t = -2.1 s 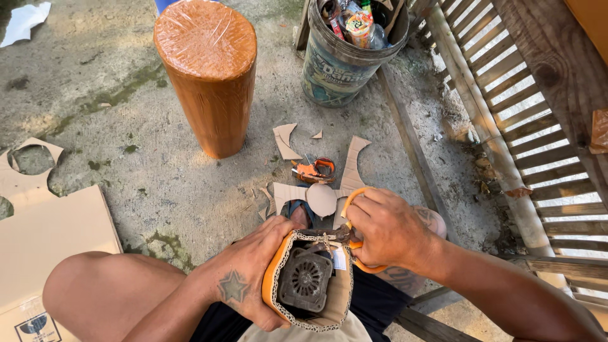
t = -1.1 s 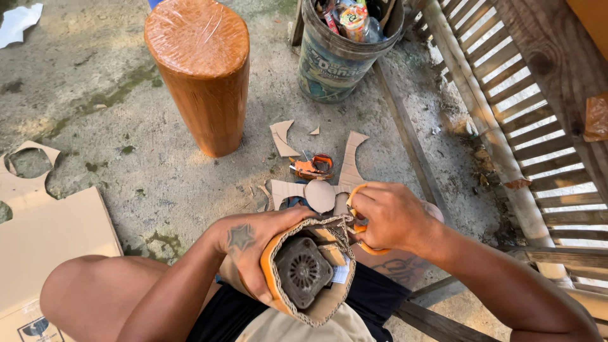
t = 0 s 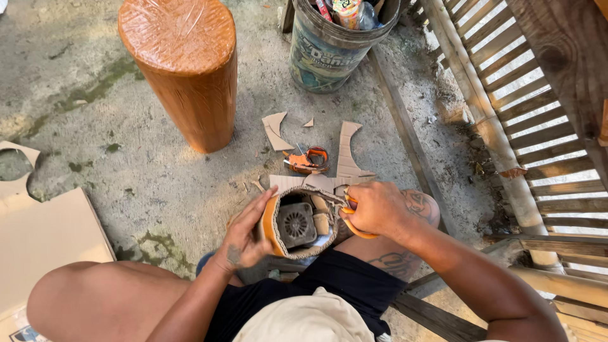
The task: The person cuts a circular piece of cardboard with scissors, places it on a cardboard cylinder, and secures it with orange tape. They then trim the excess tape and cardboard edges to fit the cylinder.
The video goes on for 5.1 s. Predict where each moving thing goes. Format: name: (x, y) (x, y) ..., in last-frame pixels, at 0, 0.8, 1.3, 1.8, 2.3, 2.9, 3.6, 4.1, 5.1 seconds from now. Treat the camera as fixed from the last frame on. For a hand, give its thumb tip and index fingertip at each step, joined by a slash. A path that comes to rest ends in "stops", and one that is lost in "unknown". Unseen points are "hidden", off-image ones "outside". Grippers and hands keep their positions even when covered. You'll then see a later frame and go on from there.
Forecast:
cardboard tube with orange tape bands: (296, 223) (295, 249) (293, 252) (298, 257) (301, 271) (235, 218) (167, 216) (166, 209) (184, 227)
orange-handled scissors: (346, 206) (348, 208) (348, 210) (351, 212) (346, 220) (352, 166) (343, 177) (326, 181) (270, 190)
round cardboard disc: (319, 183) (319, 183) (319, 183) (319, 183) (319, 183) (319, 183) (319, 183) (311, 195) (175, 228)
left hand: (280, 248)/(271, 189) (269, 286)/(271, 196) (257, 290)/(275, 196) (264, 296)/(286, 201) (264, 306)/(295, 212) (227, 252)/(212, 175) (205, 237)/(148, 213) (183, 250)/(114, 213) (196, 258)/(167, 222)
right hand: (340, 211)/(356, 205) (345, 220)/(352, 191) (346, 220)/(355, 201) (349, 218)/(360, 200) (342, 222)/(354, 208) (340, 170)/(360, 164) (321, 179)/(339, 172) (309, 192)/(329, 177) (246, 211)/(259, 199)

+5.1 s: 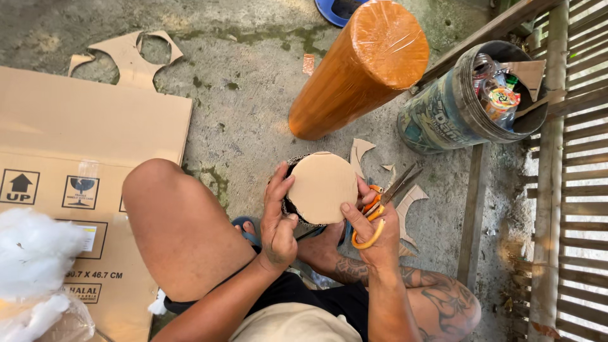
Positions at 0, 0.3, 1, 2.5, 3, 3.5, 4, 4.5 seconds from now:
cardboard tube with orange tape bands: (295, 188) (314, 162) (314, 162) (322, 203) (320, 201) (320, 197) (311, 206) (316, 217)
orange-handled scissors: (379, 204) (372, 207) (362, 227) (372, 231) (372, 228) (359, 241) (354, 243) (333, 293)
round cardboard disc: (322, 188) (317, 189) (308, 187) (323, 195) (324, 194) (324, 187) (322, 199) (318, 253)
left hand: (291, 219)/(291, 176) (305, 221)/(289, 168) (295, 234)/(302, 171) (315, 246)/(295, 175) (314, 237)/(294, 175) (299, 220)/(310, 193) (317, 240)/(295, 205) (316, 300)/(295, 257)
right hand: (347, 208)/(363, 205) (340, 210)/(358, 203) (332, 219)/(344, 207) (349, 221)/(366, 223) (343, 227)/(365, 220) (327, 231)/(353, 226) (327, 244)/(343, 238) (307, 314)/(333, 277)

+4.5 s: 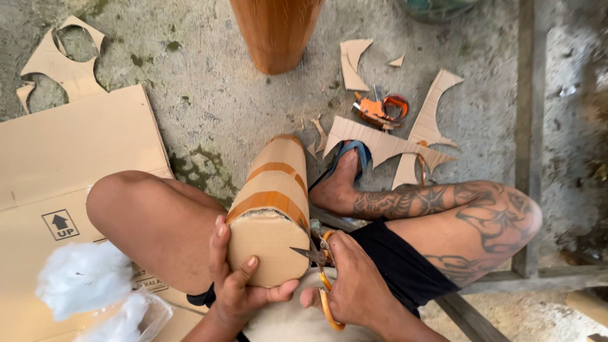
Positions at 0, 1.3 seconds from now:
orange-handled scissors: (323, 266) (334, 259)
round cardboard disc: (269, 249) (279, 259)
left hand: (298, 285)/(251, 256) (308, 295)/(266, 266)
right hand: (295, 298)/(322, 246) (309, 284)/(343, 262)

